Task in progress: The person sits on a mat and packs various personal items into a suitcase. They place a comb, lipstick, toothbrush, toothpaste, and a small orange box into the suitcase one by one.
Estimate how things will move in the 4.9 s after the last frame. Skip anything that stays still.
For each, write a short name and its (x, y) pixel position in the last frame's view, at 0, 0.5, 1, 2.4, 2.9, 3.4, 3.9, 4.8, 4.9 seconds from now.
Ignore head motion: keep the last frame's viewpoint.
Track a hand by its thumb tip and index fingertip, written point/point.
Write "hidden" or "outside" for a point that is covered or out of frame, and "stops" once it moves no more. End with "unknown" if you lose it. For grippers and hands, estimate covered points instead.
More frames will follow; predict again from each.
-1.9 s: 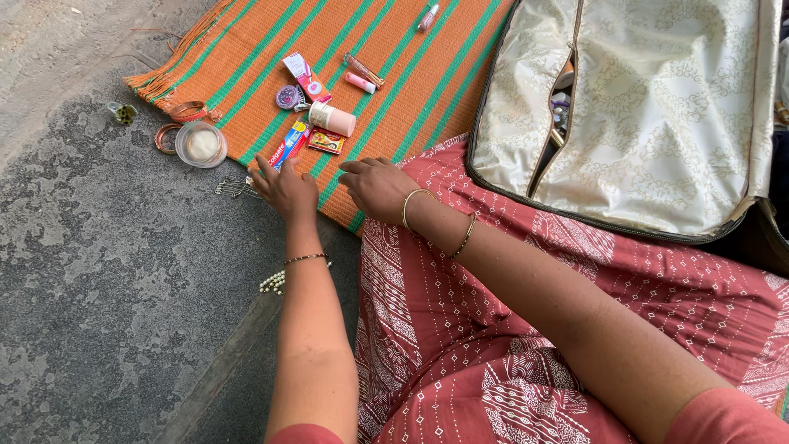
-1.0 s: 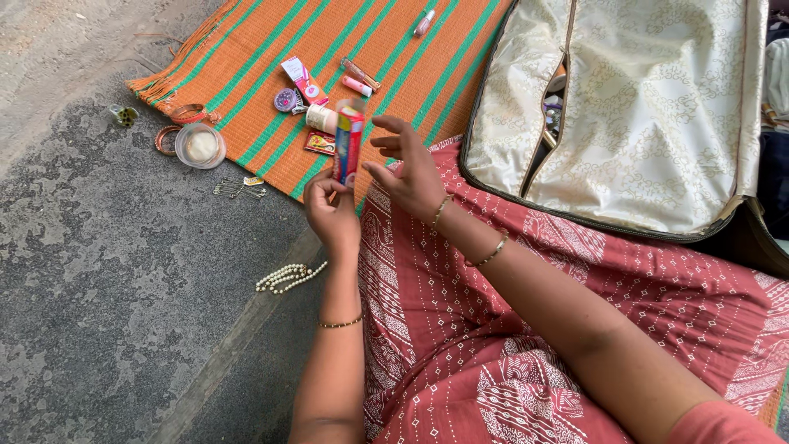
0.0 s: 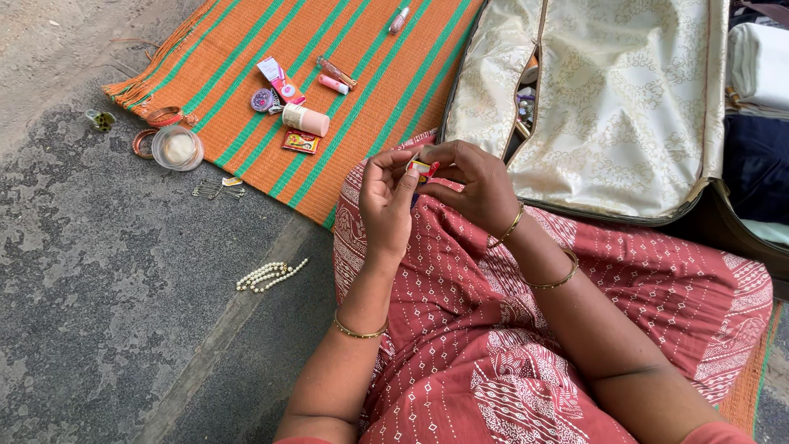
left hand: (413, 168)/(408, 154) (412, 166)/(401, 157) (423, 171)/(404, 147) (435, 187)/(419, 168) (441, 189)/(431, 170) (421, 174)/(414, 167) (426, 180)/(425, 167) (424, 177)/(417, 159) (423, 178)/(420, 166)
right hand: (423, 191)/(430, 157) (425, 184)/(438, 165) (427, 182)/(441, 168) (440, 167)/(449, 152) (450, 160)/(453, 152) (457, 172)/(439, 166) (449, 175)/(438, 171) (438, 180)/(438, 167) (435, 183)/(438, 170)

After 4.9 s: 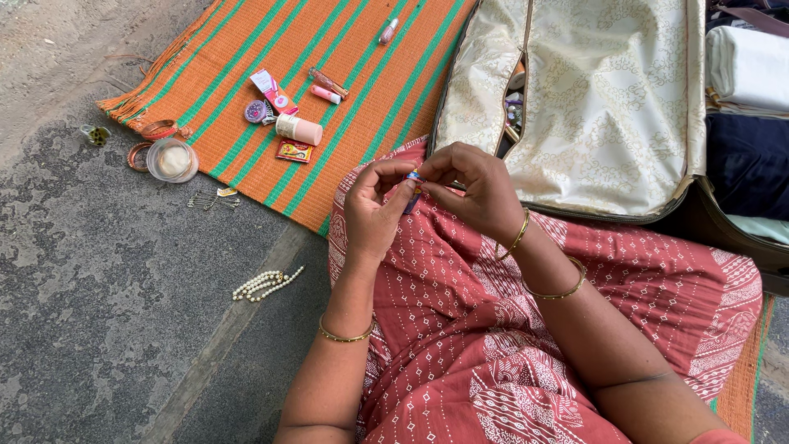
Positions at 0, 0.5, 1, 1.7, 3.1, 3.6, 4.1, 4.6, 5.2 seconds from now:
red and blue toothpaste box: (413, 186) (418, 183) (469, 151) (541, 147) (506, 155) (499, 158) hidden hidden hidden
left hand: (413, 182)/(409, 170) (418, 188)/(416, 173) (447, 167)/(453, 153) (517, 190)/(487, 156) (493, 185)/(488, 149) (489, 184)/(490, 149) stops
right hand: (424, 186)/(427, 174) (424, 196)/(430, 182) (491, 152)/(498, 147) (559, 154)/(571, 148) (512, 174)/(518, 158) (498, 171)/(504, 158) (486, 151)/(492, 143) (482, 163)/(480, 157) (484, 153)/(488, 149)

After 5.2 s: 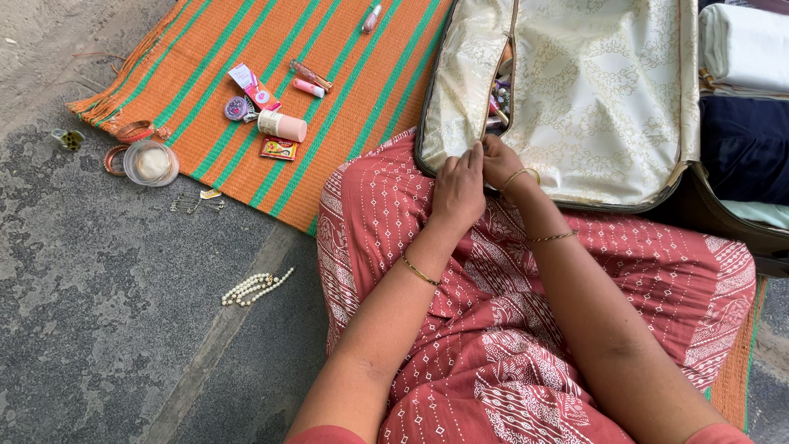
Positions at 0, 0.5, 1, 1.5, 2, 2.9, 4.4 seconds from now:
white pearl necklace: (254, 287) (254, 287) (254, 287) (254, 287) (236, 292) (285, 177) (410, 189)
left hand: (473, 181)/(475, 143) (461, 167)/(460, 138) (354, 167)/(352, 160) (284, 250)/(273, 236) (259, 267)/(258, 270) (249, 155)/(242, 144) (405, 179)/(399, 171)
right hand: (464, 149)/(469, 144) (466, 146)/(455, 131) (362, 171)/(347, 146) (290, 242)/(262, 215) (293, 242)/(268, 219) (346, 203)/(334, 191) (433, 176)/(429, 163)

